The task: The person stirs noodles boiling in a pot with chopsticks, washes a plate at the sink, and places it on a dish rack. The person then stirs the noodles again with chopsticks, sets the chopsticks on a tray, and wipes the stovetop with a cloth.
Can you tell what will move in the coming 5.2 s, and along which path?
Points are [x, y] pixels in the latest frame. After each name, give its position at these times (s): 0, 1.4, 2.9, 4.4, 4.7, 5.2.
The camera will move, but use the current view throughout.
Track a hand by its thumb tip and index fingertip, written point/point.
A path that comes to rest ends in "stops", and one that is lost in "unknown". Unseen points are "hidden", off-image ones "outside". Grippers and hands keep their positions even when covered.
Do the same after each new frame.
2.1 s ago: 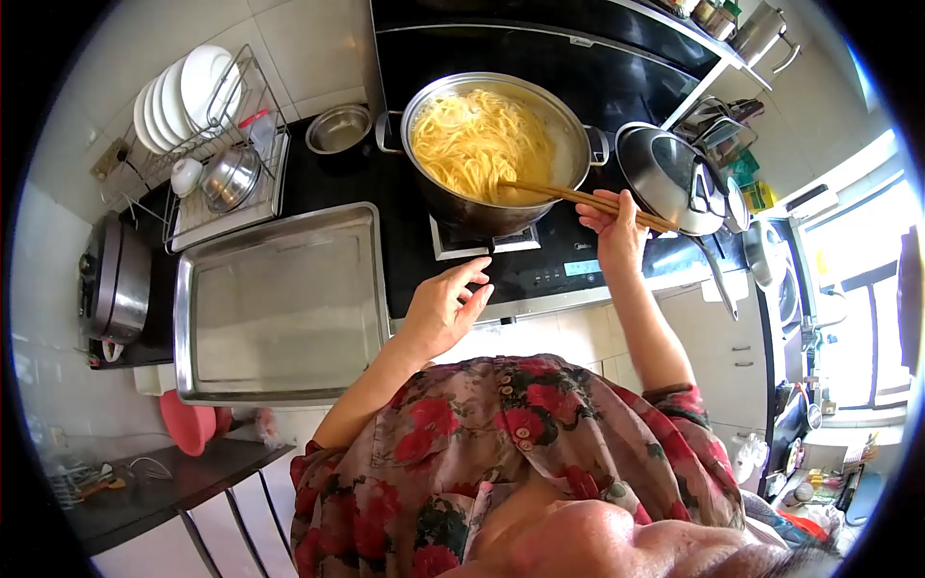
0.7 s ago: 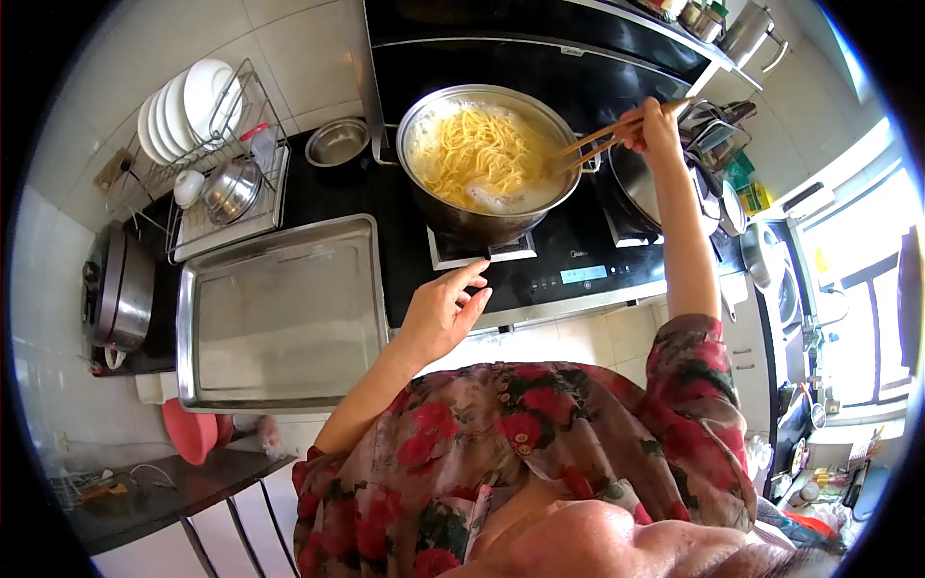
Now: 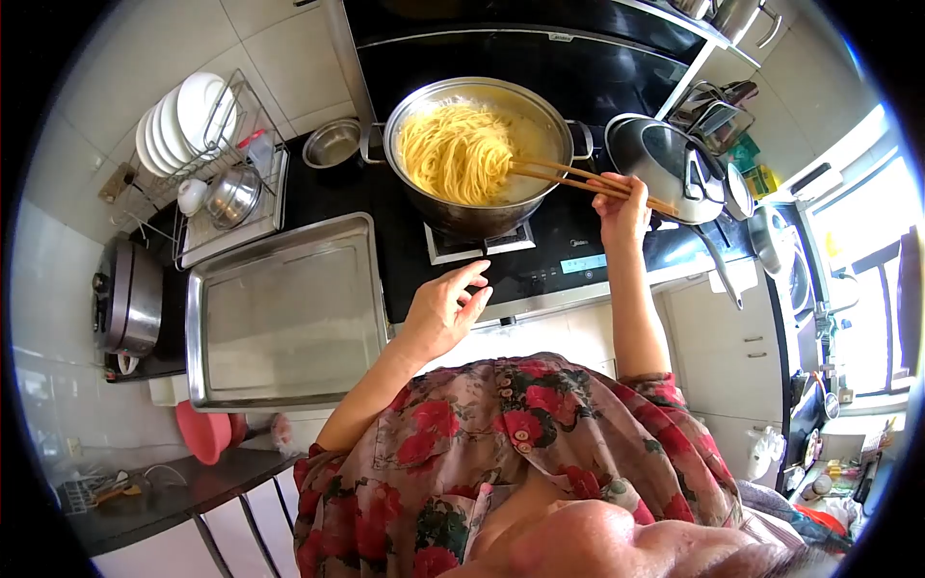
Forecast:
long wooden chopsticks: [590, 182] [599, 118] [573, 142] [585, 70] [574, 53] [575, 92]
left hand: [487, 295]/[486, 263] [465, 307]/[461, 272] [571, 171]/[559, 164] [622, 67]/[592, 81] [597, 73]/[573, 91] [573, 107]/[567, 114]
right hand: [636, 177]/[607, 174] [609, 90]/[605, 90] [566, 145]/[560, 136] [621, 6]/[623, 32] [622, 40]/outside [561, 83]/[569, 86]

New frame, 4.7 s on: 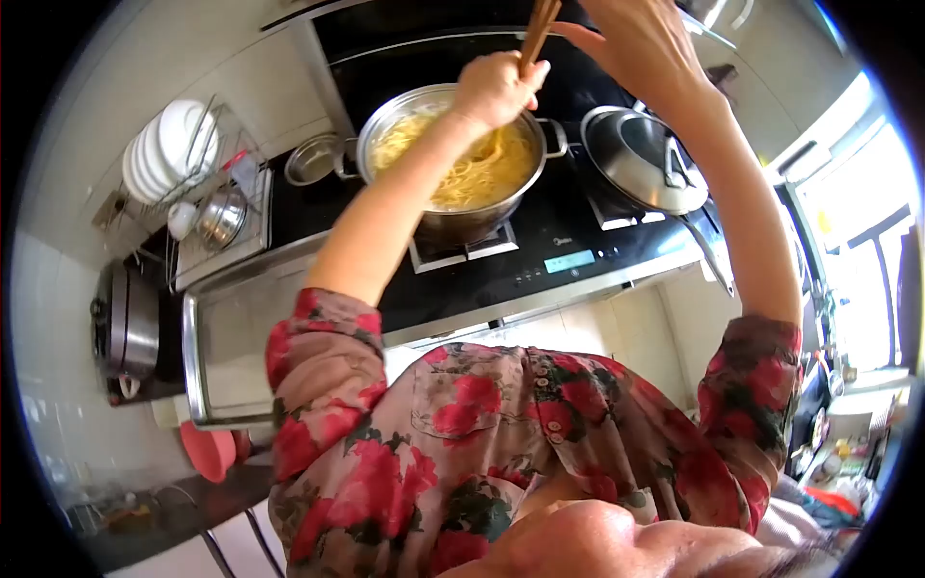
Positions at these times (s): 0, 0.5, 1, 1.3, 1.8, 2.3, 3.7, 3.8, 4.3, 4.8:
long wooden chopsticks: [530, 51] [538, 89] [545, 125] [494, 150] [537, 99] hidden [572, 159] [578, 138] [539, 131] [552, 76]
left hand: [555, 68]/[534, 89] [540, 105]/[535, 112] [552, 138]/[532, 146] [535, 153]/[528, 157] [614, 87]/[604, 65] [545, 108]/[541, 111] [423, 254]/[420, 230] [420, 256]/[416, 231] [390, 274]/[383, 253] [380, 287]/[372, 266]
right hand: [569, 31]/outside [523, 82]/[531, 84] [541, 135]/[561, 128] [541, 156]/[555, 159] [603, 78]/[602, 77] [536, 99]/[540, 91] [601, 169]/[618, 184] [610, 141]/[634, 148] [578, 115]/[580, 113] [597, 61]/[620, 59]

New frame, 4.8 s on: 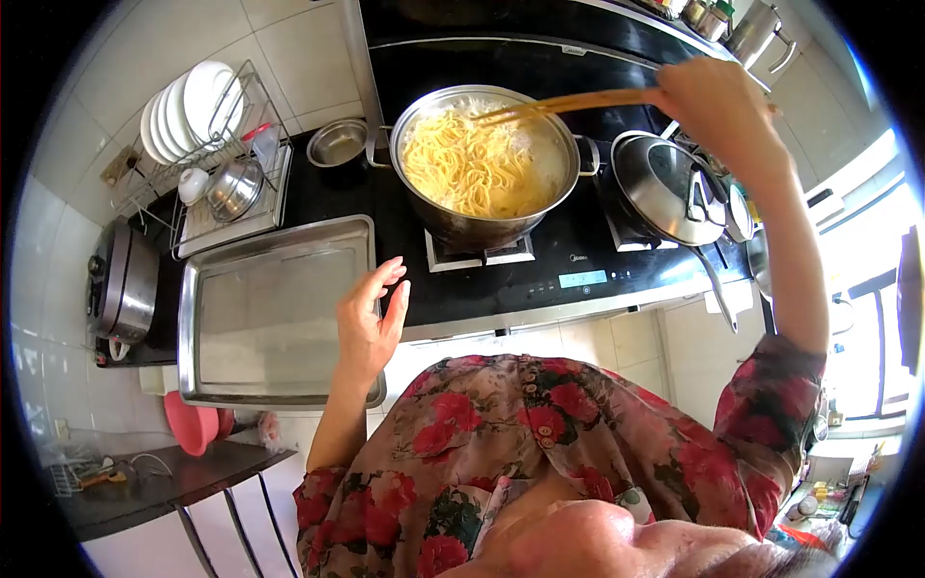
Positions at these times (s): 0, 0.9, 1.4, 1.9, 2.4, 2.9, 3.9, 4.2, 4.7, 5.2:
long wooden chopsticks: [607, 98] [636, 146] [636, 132] [419, 322] [316, 337] [344, 332] stops
left hand: [406, 284]/[401, 262] [437, 286]/[433, 260] [491, 331]/[491, 304] [431, 375]/[427, 354] [356, 394]/[357, 374] [436, 449]/[443, 434] [597, 490]/[604, 479] [635, 465]/[641, 456] [690, 469]/[693, 460] [726, 465]/[735, 445]
right hand: [657, 94]/[677, 95] [673, 145]/[696, 140] [719, 185]/[730, 198] [485, 333]/[503, 331] [378, 351]/[375, 339] [484, 471]/[488, 461] [583, 506]/[583, 504] [609, 489]/[607, 485] [673, 480]/[673, 474] [709, 473]/[708, 468]

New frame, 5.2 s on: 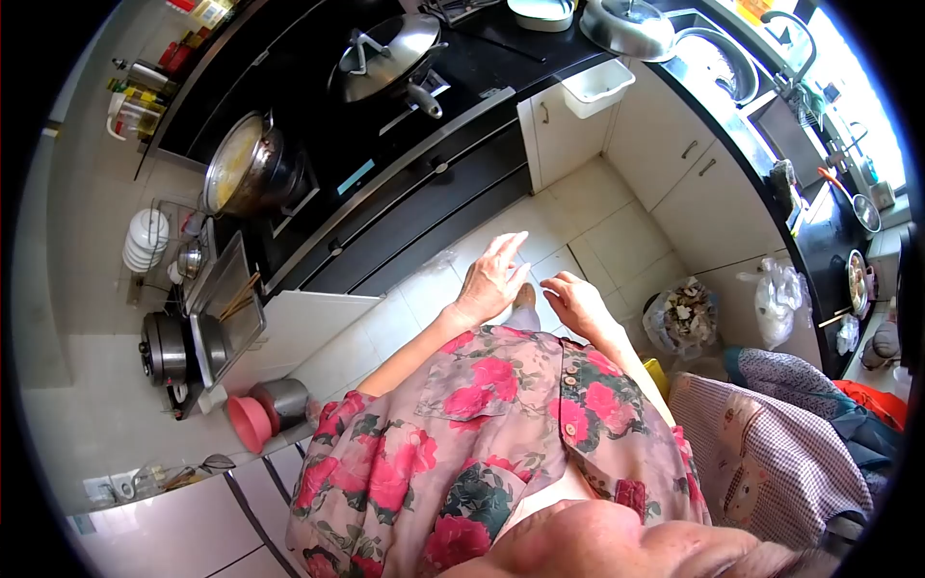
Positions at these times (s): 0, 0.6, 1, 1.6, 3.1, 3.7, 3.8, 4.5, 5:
dark cleaning cloth: [785, 181] [785, 181] [785, 181] [722, 139] [360, 274] [361, 211] [369, 192] [367, 158] [334, 117]
left hand: [527, 269]/[524, 234] [574, 127]/[576, 108] [600, 109]/[600, 90] [616, 134]/[606, 116] [306, 260]/[299, 252] [297, 221]/[286, 206] [292, 223]/[282, 208] [288, 205]/[284, 191] [291, 203]/[288, 197]
right hand: [548, 293]/[545, 286] [653, 162]/[656, 145] [754, 153]/[776, 133] [739, 87]/[742, 86] [341, 240]/[321, 237] [312, 182]/[303, 164] [317, 169]/[311, 158] [329, 164]/[326, 155] [317, 117]/[316, 115]

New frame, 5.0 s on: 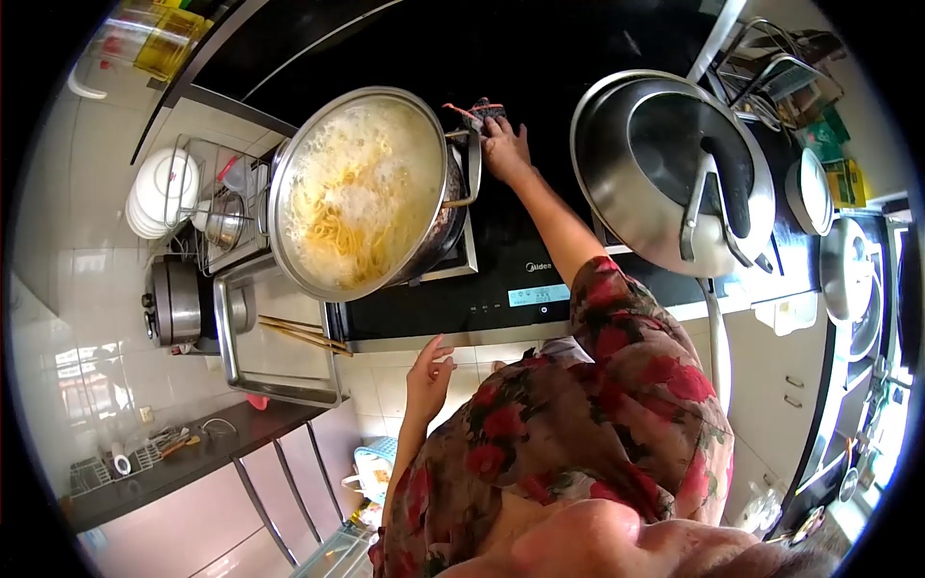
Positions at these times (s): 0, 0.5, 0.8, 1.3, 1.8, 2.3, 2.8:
dark cleaning cloth: [486, 118] [527, 99] [533, 139] [491, 284] [371, 321] [655, 285] [659, 295]
left hand: [451, 361]/[441, 336] [437, 369]/[425, 345] [438, 372]/[429, 348] [422, 407]/[414, 382] [401, 425]/[392, 406] [459, 389]/[458, 366] [496, 388]/[499, 363]
right hand: [485, 149]/[482, 139] [518, 110]/[522, 105] [528, 159]/[528, 147] [495, 317]/[487, 299] [394, 338]/[380, 329] [657, 314]/[649, 296] [639, 323]/[641, 306]

